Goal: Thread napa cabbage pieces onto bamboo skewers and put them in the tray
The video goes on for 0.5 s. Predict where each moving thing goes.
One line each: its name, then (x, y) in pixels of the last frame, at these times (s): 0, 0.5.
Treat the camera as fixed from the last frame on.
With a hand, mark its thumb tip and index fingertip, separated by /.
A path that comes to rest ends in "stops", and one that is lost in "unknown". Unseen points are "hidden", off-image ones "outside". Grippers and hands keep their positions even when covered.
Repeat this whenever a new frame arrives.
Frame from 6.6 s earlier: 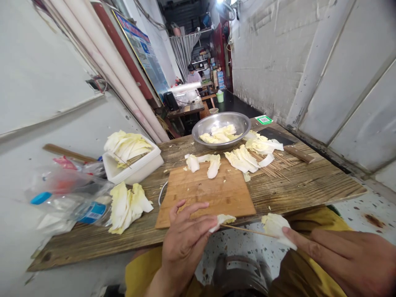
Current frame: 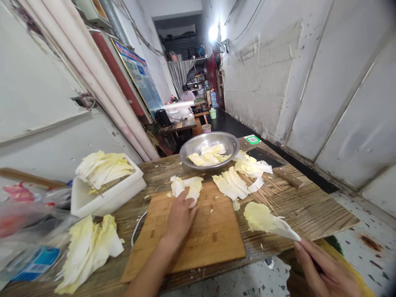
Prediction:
left hand: (196, 206)/(196, 203) (231, 199)/(236, 191)

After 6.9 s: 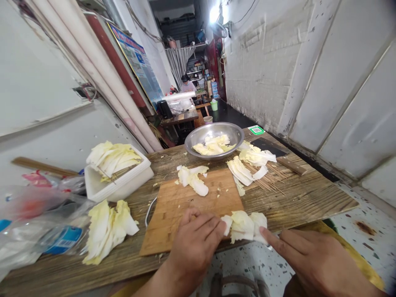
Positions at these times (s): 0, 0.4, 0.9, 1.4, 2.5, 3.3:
bamboo skewer with cabbage: (249, 228) (243, 226) (266, 198) (311, 204) (233, 225) (239, 229)
napa cabbage piece: (242, 226) (239, 226) (267, 201) (311, 206) (237, 228) (245, 230)
napa cabbage piece: (226, 224) (229, 225) (253, 194) (295, 195) (221, 224) (228, 229)
napa cabbage piece: (239, 172) (239, 172) (239, 172) (244, 173) (194, 217) (205, 220)
left hand: (222, 234)/(227, 227) (228, 238)/(233, 228) (215, 200)/(219, 190) (245, 175)/(245, 178) (200, 203)/(191, 200) (208, 207)/(208, 208)
right hand: (288, 256)/(261, 230) (275, 247)/(252, 231) (297, 211)/(285, 207) (349, 230)/(340, 221) (260, 230)/(248, 222) (268, 234)/(251, 228)

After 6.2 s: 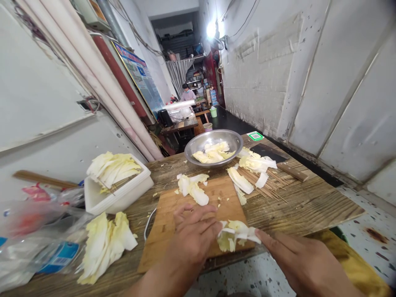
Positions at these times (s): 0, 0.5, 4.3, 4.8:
bamboo skewer with cabbage: (239, 234) (225, 190) (114, 170) (114, 170)
napa cabbage piece: (243, 233) (226, 191) hidden hidden
napa cabbage piece: (235, 232) (217, 190) hidden hidden
napa cabbage piece: (225, 237) (205, 188) hidden hidden
napa cabbage piece: (237, 179) hidden (246, 186) (247, 181)
left hand: (213, 227)/(225, 227) (190, 201)/(206, 193) (245, 187)/(249, 188) (243, 185)/(245, 186)
right hand: (277, 256)/(254, 235) (251, 221)/(240, 203) (268, 198)/(270, 195) (282, 206)/(286, 205)

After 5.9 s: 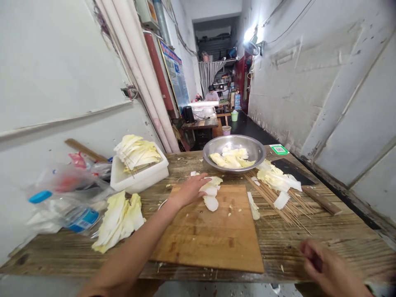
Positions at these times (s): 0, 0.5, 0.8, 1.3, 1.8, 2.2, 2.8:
bare bamboo skewer: (293, 235) (257, 234) (255, 230) (252, 227) (253, 228) (240, 221) (226, 228)
long napa cabbage piece: (196, 177) (188, 187) (186, 186) (187, 187) (187, 181) (200, 219) (196, 237)
left hand: (205, 193)/(210, 180) (197, 184)/(196, 182) (195, 182)/(193, 179) (195, 186)/(193, 185) (192, 178)/(190, 176) (206, 203)/(206, 201) (206, 218)/(208, 217)
right hand: (308, 259)/(307, 262) (263, 247)/(259, 246) (262, 245)/(258, 245) (264, 242)/(260, 245) (265, 243)/(261, 245) (254, 234)/(246, 229) (247, 245)/(237, 231)

